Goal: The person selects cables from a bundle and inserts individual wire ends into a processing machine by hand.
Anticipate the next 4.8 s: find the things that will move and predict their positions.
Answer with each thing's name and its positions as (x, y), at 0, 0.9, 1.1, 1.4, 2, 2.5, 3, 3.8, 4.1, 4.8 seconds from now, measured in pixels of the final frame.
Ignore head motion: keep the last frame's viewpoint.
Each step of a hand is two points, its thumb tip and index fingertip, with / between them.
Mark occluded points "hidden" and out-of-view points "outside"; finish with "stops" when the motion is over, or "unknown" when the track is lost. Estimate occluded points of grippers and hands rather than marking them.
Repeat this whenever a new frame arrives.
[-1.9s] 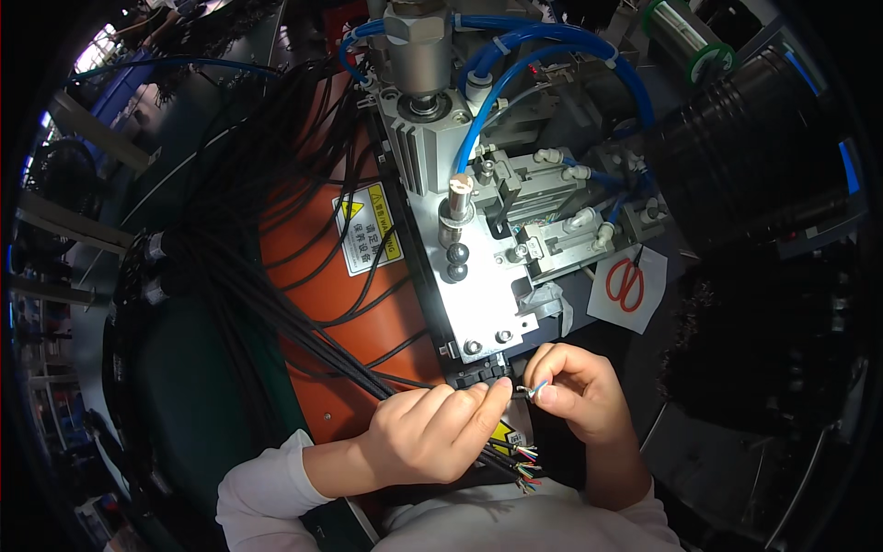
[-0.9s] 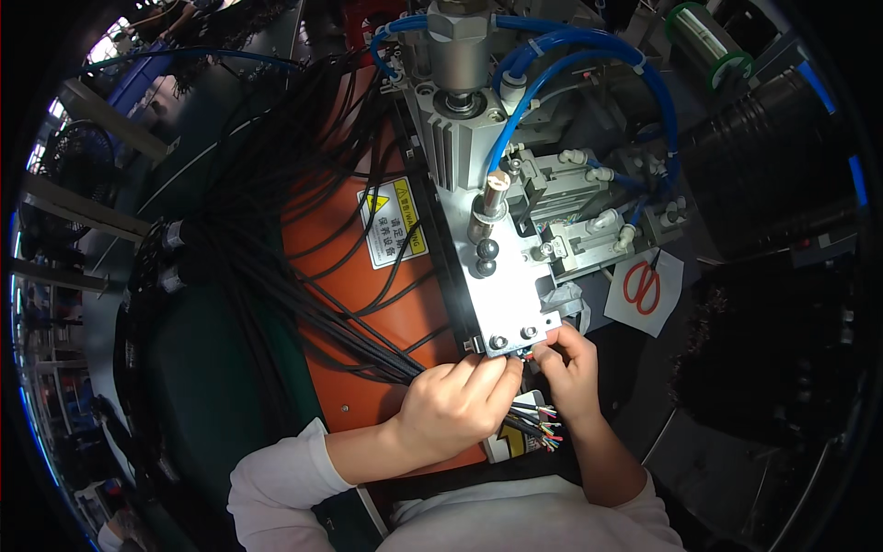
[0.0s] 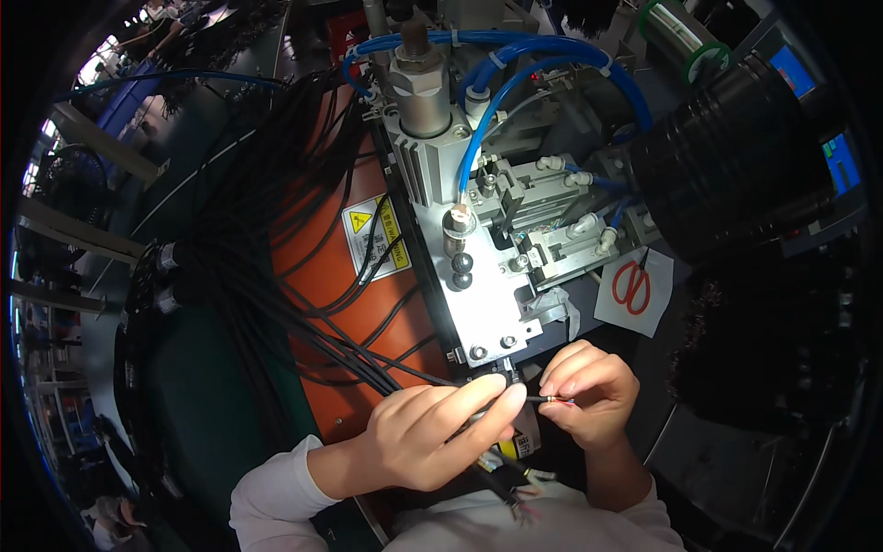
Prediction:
left hand: (504, 420)/(514, 394) (487, 397)/(490, 406) (490, 398)/(507, 388) (489, 404)/(504, 376) (484, 392)/(504, 367) (463, 401)/(470, 381) (518, 431)/(526, 392) (485, 413)/(502, 389) (487, 408)/(515, 382) (483, 392)/(505, 363)
right hand: (531, 409)/(560, 390) (523, 394)/(537, 388) (532, 390)/(536, 388) (528, 367)/(530, 359) (521, 358)/(523, 361) (517, 349)/(520, 355) (533, 406)/(548, 391) (526, 388)/(546, 383) (534, 385)/(536, 375) (523, 357)/(529, 357)

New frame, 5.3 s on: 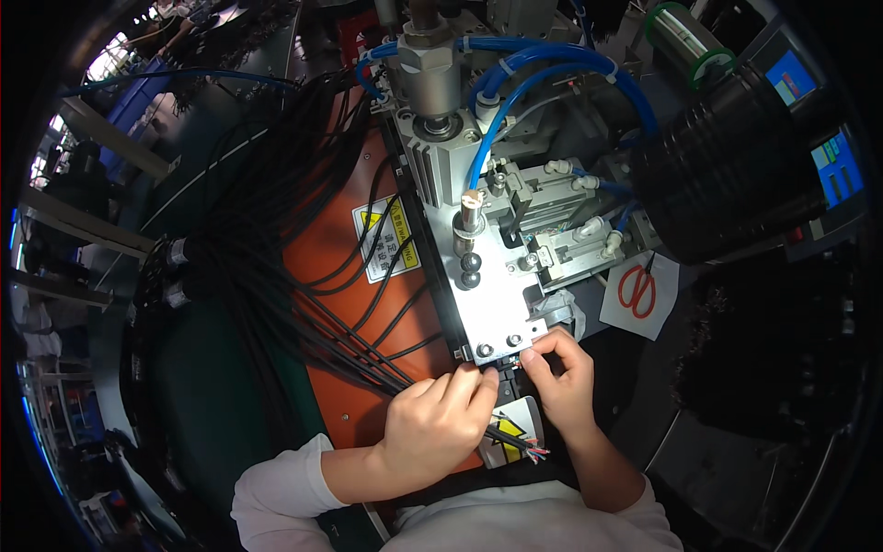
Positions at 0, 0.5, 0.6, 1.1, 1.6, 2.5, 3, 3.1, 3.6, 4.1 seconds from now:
left hand: (480, 392)/(490, 375) (486, 406)/(497, 374) (509, 416)/(527, 386) (516, 419)/(519, 389) (489, 428)/(500, 401) (496, 400)/(508, 387) (494, 398)/(499, 395) (497, 403)/(506, 395) (494, 401)/(504, 374) (495, 391)/(510, 366)
right hand: (522, 357)/(528, 355) (503, 422)/(501, 405) (522, 417)/(536, 403) (537, 400)/(558, 381) (518, 386)/(533, 386) (532, 385)/(548, 380) (520, 390)/(538, 383) (536, 394)/(539, 389) (530, 362)/(535, 361) (530, 357)/(534, 363)

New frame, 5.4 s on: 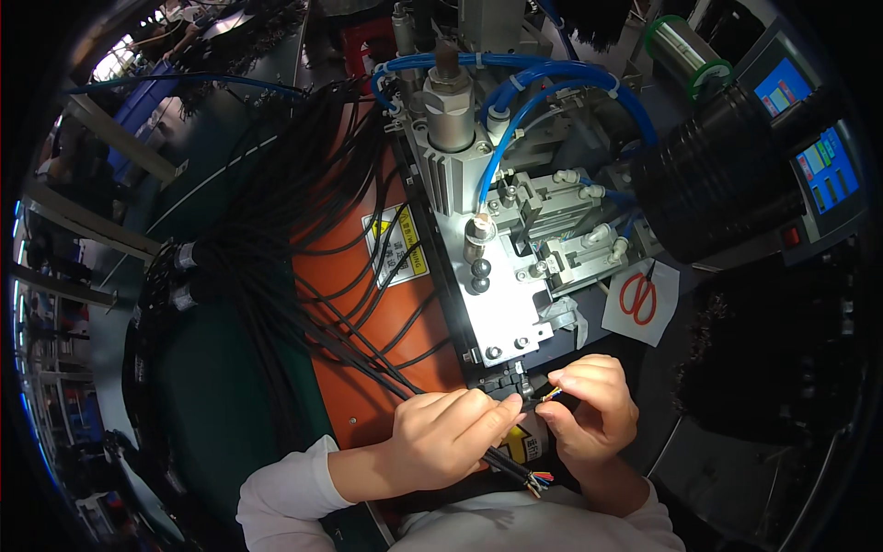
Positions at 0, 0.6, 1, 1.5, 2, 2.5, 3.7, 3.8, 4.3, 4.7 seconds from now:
left hand: (511, 423)/(510, 403) (494, 405)/(505, 408) (493, 408)/(509, 395) (491, 403)/(516, 372) (498, 390)/(515, 367) (476, 398)/(471, 391) (509, 411)/(511, 394) (510, 413)/(507, 400) (500, 418)/(497, 410) (493, 402)/(493, 419)
right hand: (529, 399)/(559, 383) (528, 392)/(547, 393) (541, 403)/(548, 397) (530, 365)/(535, 362) (531, 364)/(533, 363) (556, 347)/(563, 346) (529, 393)/(555, 377) (531, 397)/(554, 382) (516, 410)/(529, 399) (521, 398)/(537, 397)

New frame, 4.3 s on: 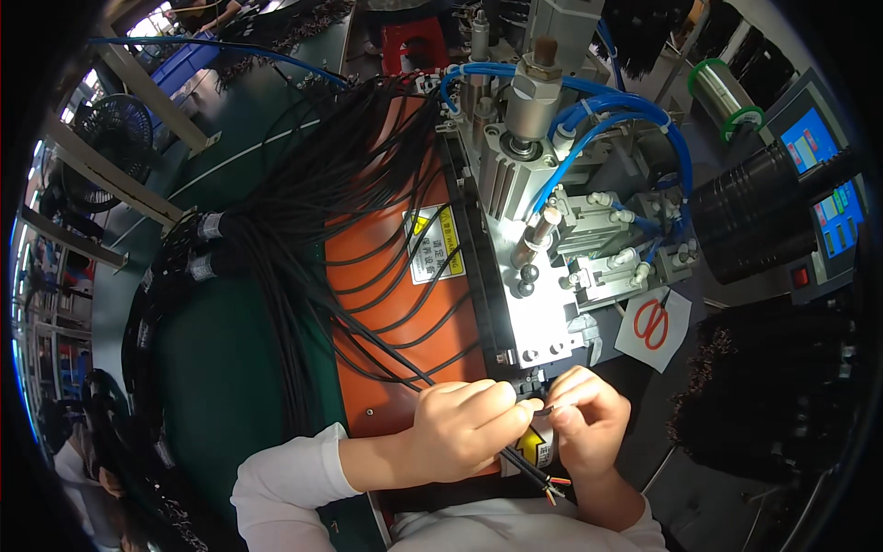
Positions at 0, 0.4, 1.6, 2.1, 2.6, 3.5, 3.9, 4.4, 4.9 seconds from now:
bunch of black cables: (373, 339) (374, 344) (387, 358) (387, 360) (385, 354) (383, 351) (384, 356) (401, 342) (393, 349)
left hand: (522, 421)/(521, 413) (516, 406)/(516, 422) (521, 417)/(549, 390) (518, 408)/(539, 378) (518, 402)/(535, 382) (515, 397)/(522, 380) (491, 409)/(504, 388) (544, 424)/(554, 395) (529, 419)/(529, 407)
right hand: (538, 415)/(551, 406) (542, 404)/(557, 405) (555, 388)/(562, 382) (551, 379)/(558, 383) (551, 373)/(558, 372) (549, 373)/(557, 373) (561, 370)/(564, 363) (540, 437)/(554, 424) (536, 415)/(547, 400)

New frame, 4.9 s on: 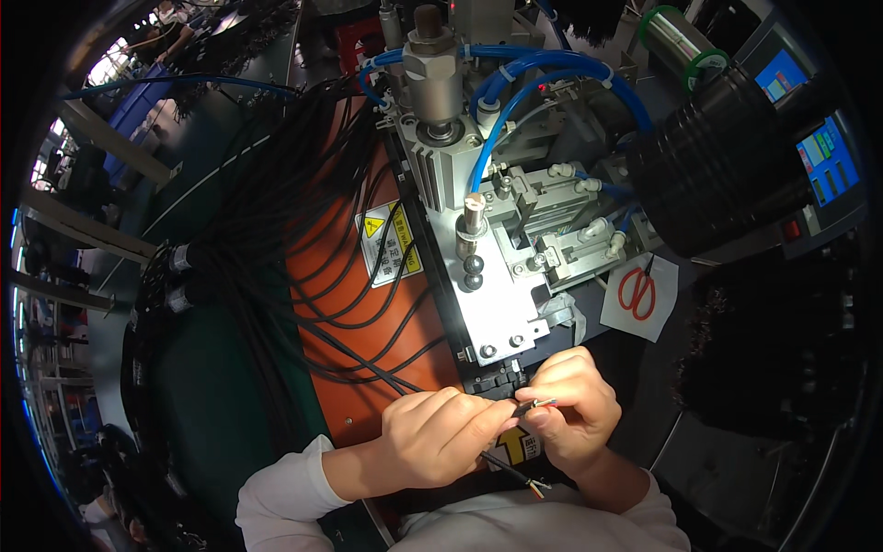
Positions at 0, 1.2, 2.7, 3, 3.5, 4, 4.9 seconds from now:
bunch of black cables: (353, 356) (354, 356) (340, 365) (350, 358) (348, 360) (340, 382) (350, 397)
left hand: (507, 414)/(504, 402) (501, 409)/(522, 387) (468, 407)/(481, 376) (496, 418)/(517, 383) (508, 418)/(516, 404) (496, 415)/(502, 411) (489, 406)/(511, 370)
right hand: (513, 410)/(521, 393) (548, 385)/(547, 382) (521, 436)/(519, 418) (513, 423)/(522, 406) (520, 419)/(537, 389) (514, 410)/(543, 403) (531, 370)/(538, 371)

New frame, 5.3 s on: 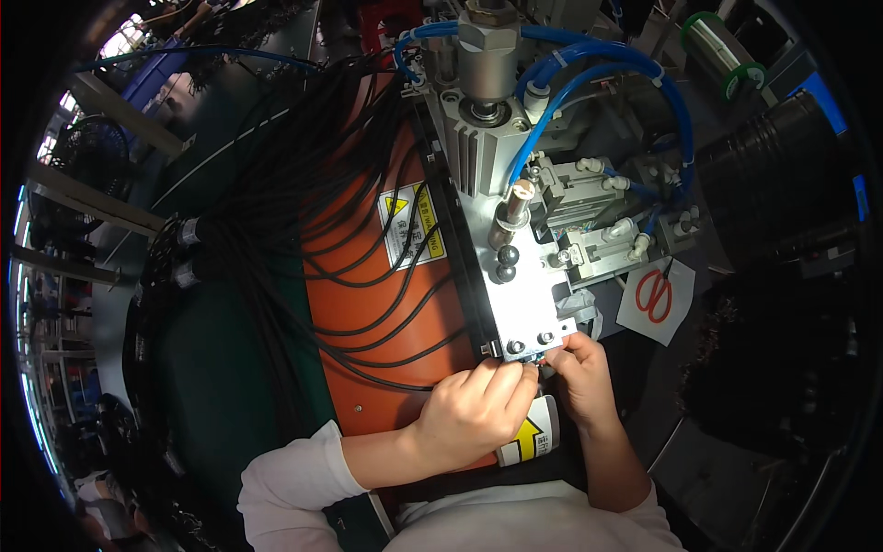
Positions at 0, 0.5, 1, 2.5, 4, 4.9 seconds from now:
bunch of black cables: (362, 375) (398, 363) hidden hidden hidden hidden
bunch of black cables: (281, 362) (281, 362) (264, 322) (362, 344) (354, 345) (362, 342)
left hand: (512, 387)/(518, 372) (505, 402)/(496, 405) (284, 367)/(240, 318) (521, 424)/(546, 415) (506, 405)/(538, 387) (509, 389)/(526, 370)
right hand: (542, 355)/(545, 359) (568, 335)/(570, 345) (637, 318)/(633, 327) (548, 437)/(549, 423) (557, 391)/(561, 388) (542, 355)/(544, 359)

